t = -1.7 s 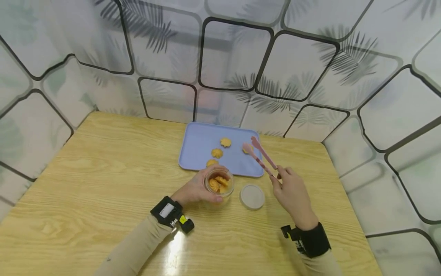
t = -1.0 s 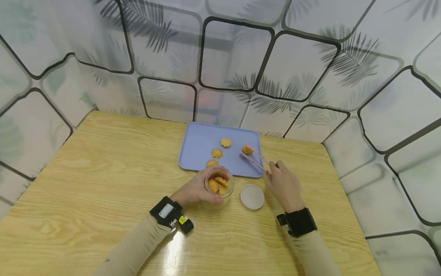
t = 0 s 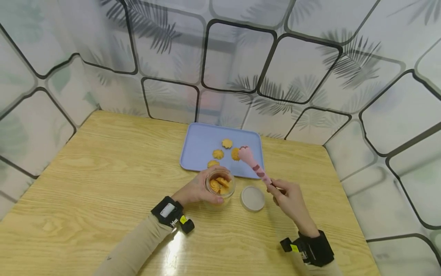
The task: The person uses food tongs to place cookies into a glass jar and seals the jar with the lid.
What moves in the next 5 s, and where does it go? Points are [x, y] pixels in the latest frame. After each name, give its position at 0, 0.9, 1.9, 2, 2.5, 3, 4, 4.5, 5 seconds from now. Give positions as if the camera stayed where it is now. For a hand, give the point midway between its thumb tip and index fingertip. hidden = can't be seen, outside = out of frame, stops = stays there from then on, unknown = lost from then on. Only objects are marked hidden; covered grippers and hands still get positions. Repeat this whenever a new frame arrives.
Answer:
pink food tongs: [262, 175] [258, 199] [253, 163] [251, 161] [248, 155] [248, 153] [265, 179] [266, 200] [265, 201]
golden flower-shaped cookie: [236, 154] [220, 184] hidden hidden hidden hidden hidden hidden hidden
golden flower-shaped cookie: [227, 143] [227, 143] [227, 143] [227, 143] [227, 143] [227, 141] [232, 154] [228, 179] [226, 182]
right hand: [266, 185] [265, 206] [262, 169] [259, 165] [255, 157] [255, 157] [271, 188] [274, 207] [274, 210]

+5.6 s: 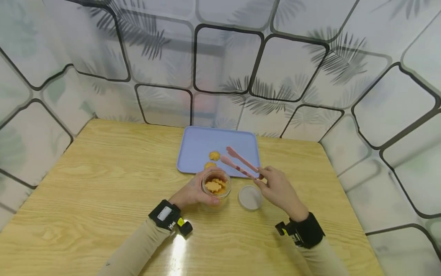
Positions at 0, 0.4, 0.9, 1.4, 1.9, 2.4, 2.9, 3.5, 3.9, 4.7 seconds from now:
pink food tongs: [247, 169] [234, 165] [235, 166] [245, 165] [232, 171] [226, 170] [238, 169] [252, 192] [253, 195] [261, 188]
golden flower-shaped cookie: [214, 156] [214, 156] [214, 156] [211, 164] [202, 165] [200, 163] [211, 154] [218, 179] [220, 183] [219, 183]
right hand: [254, 177] [239, 170] [240, 173] [249, 174] [238, 180] [232, 180] [243, 177] [262, 199] [261, 201] [271, 197]

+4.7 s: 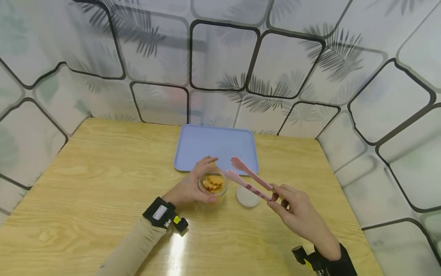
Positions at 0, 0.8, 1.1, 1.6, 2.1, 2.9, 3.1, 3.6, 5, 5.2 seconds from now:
pink food tongs: [258, 186] [241, 174] [235, 172] [242, 170] [240, 173] [234, 168] [241, 167] [239, 186] [274, 170] [282, 169]
golden flower-shaped cookie: [209, 164] [209, 164] [210, 162] [212, 160] [212, 163] [209, 157] [214, 152] [207, 179] [214, 180] [215, 180]
right hand: [268, 194] [240, 182] [236, 179] [246, 178] [242, 180] [239, 176] [247, 173] [254, 193] [279, 176] [283, 179]

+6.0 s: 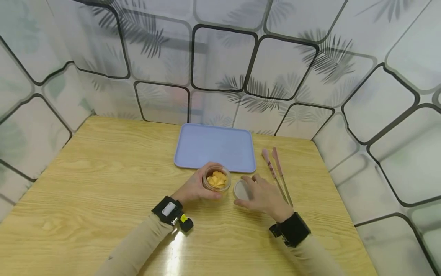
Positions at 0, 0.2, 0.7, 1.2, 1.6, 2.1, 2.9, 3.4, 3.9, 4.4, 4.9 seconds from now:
round white jar lid: [244, 191] [241, 188] [227, 175] [217, 178] stops
right hand: [239, 188] [237, 185] [224, 174] [214, 179] [212, 181] [215, 183] [212, 180] [219, 175] [214, 179] [210, 174] [209, 177]

